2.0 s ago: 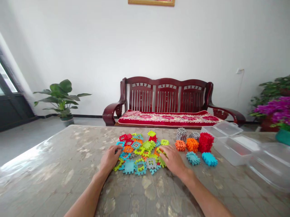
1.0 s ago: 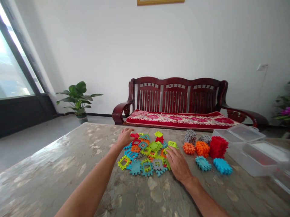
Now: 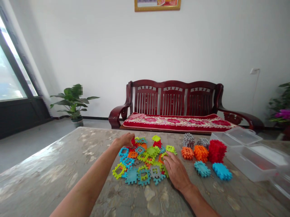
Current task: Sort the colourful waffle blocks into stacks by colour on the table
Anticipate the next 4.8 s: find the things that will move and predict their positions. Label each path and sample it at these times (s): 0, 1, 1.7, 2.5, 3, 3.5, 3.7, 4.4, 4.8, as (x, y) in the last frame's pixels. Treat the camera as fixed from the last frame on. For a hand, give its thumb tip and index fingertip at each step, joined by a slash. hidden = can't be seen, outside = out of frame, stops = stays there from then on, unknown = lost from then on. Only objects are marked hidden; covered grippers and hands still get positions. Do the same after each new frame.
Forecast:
red open-frame waffle block: (133, 142) (134, 145) (133, 141) (150, 156) stops
left hand: (131, 147)/(134, 140) (134, 154)/(137, 142) (133, 146)/(135, 139) unknown
right hand: (165, 160)/(162, 158) (165, 161)/(161, 160) (166, 162)/(161, 160) (168, 161)/(163, 155) (169, 159)/(166, 154) (168, 158)/(166, 153) (168, 158)/(166, 153) (168, 158)/(166, 153) (167, 162)/(161, 152)

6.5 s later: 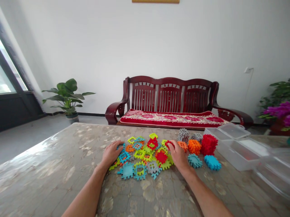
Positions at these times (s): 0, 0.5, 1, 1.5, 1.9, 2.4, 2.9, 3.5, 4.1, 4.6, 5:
red open-frame waffle block: (169, 145) (165, 151) (164, 151) (166, 150) (186, 134) (211, 135) stops
red solid waffle block: (161, 157) (161, 157) (161, 157) (161, 157) (161, 157) (161, 157) (161, 157) (164, 155) (170, 157) (169, 161) (169, 158)
right hand: (169, 144)/(168, 145) (168, 147)/(165, 145) (165, 153)/(166, 145) (166, 153)/(167, 143) (184, 136)/(188, 128) (209, 135)/(216, 129) (179, 149)/(177, 143) (165, 158)/(163, 151) (176, 148)/(172, 155) (169, 166)/(168, 153) (171, 163)/(168, 151)

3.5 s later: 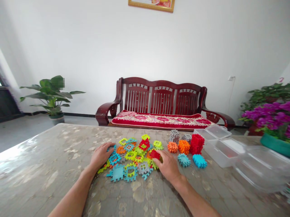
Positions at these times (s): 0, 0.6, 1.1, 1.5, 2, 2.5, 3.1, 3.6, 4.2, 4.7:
red solid waffle block: (155, 156) (161, 157) (160, 162) (160, 159) (194, 133) (197, 137) stops
red window waffle block: (144, 145) (144, 145) (144, 145) (144, 145) (144, 145) (144, 145) (144, 145) (147, 144) (157, 153) (158, 152)
right hand: (156, 159)/(155, 152) (167, 149)/(163, 155) (160, 166)/(159, 153) (162, 164)/(160, 152) (191, 134)/(196, 129) (197, 135)/(203, 132) (149, 151)/(148, 144) (152, 143)/(150, 143) (162, 150)/(161, 147) (158, 154)/(160, 148)

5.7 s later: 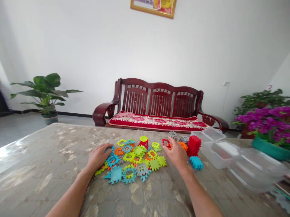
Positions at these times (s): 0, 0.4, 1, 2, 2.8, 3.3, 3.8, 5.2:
red window waffle block: (167, 144) (195, 134) (196, 138) stops
red cut-out waffle block: hidden hidden hidden (144, 144) (144, 144) (144, 144) (147, 143) (157, 148)
left hand: (110, 149)/(113, 146) (110, 149)/(113, 146) (110, 149)/(113, 146) (110, 148)/(112, 145) (111, 144)/(113, 142) (107, 146)/(108, 141) (109, 148)/(112, 144) (110, 148)/(113, 145)
right hand: (165, 146)/(168, 138) (192, 136)/(197, 129) (183, 143)/(183, 137) (122, 177)/(127, 157) (116, 177)/(119, 161) (148, 145)/(143, 137) (149, 146)/(146, 141) (160, 152)/(157, 147)

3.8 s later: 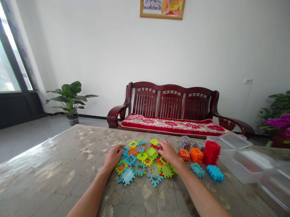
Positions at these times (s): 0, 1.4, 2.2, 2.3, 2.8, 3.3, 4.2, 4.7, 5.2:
red cut-out waffle block: (158, 147) (170, 153) (162, 162) (162, 162) (162, 162) (162, 162) (162, 162) (162, 162) (166, 162)
red cut-out waffle block: (155, 147) (155, 147) (155, 147) (155, 147) (153, 148) (151, 147) (166, 158) (164, 158) (167, 157)
right hand: (160, 150)/(157, 144) (172, 157)/(169, 151) (165, 155)/(160, 150) (159, 153)/(156, 146) (157, 145)/(157, 146) (157, 149)/(155, 148) (173, 158)/(170, 156) (170, 159)/(166, 157) (173, 157)/(170, 153)

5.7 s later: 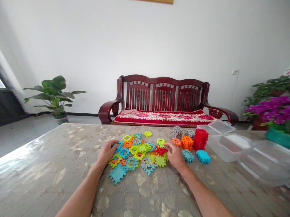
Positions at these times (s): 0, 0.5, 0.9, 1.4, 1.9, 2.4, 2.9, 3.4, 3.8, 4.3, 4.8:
red cut-out waffle block: (159, 152) (158, 152) (159, 151) (159, 151) (160, 150) (189, 131) (203, 130) stops
red cut-out waffle block: (161, 150) (160, 150) (160, 149) (160, 150) (161, 149) (190, 130) (205, 128) stops
left hand: (116, 145)/(119, 142) (116, 144)/(119, 142) (116, 144)/(119, 142) (116, 144)/(119, 142) (117, 144)/(119, 142) (117, 144)/(118, 142) (117, 144)/(119, 142) (117, 144)/(119, 142) (116, 144)/(119, 142) (123, 148)/(121, 139) (125, 180)/(125, 152)
right hand: (169, 152)/(162, 146) (166, 153)/(161, 147) (165, 152)/(161, 147) (164, 153)/(160, 147) (164, 152)/(160, 146) (190, 133)/(190, 127) (207, 132)/(205, 127) (195, 136)/(192, 132) (150, 170)/(153, 150) (151, 162)/(153, 150) (153, 159)/(155, 149)

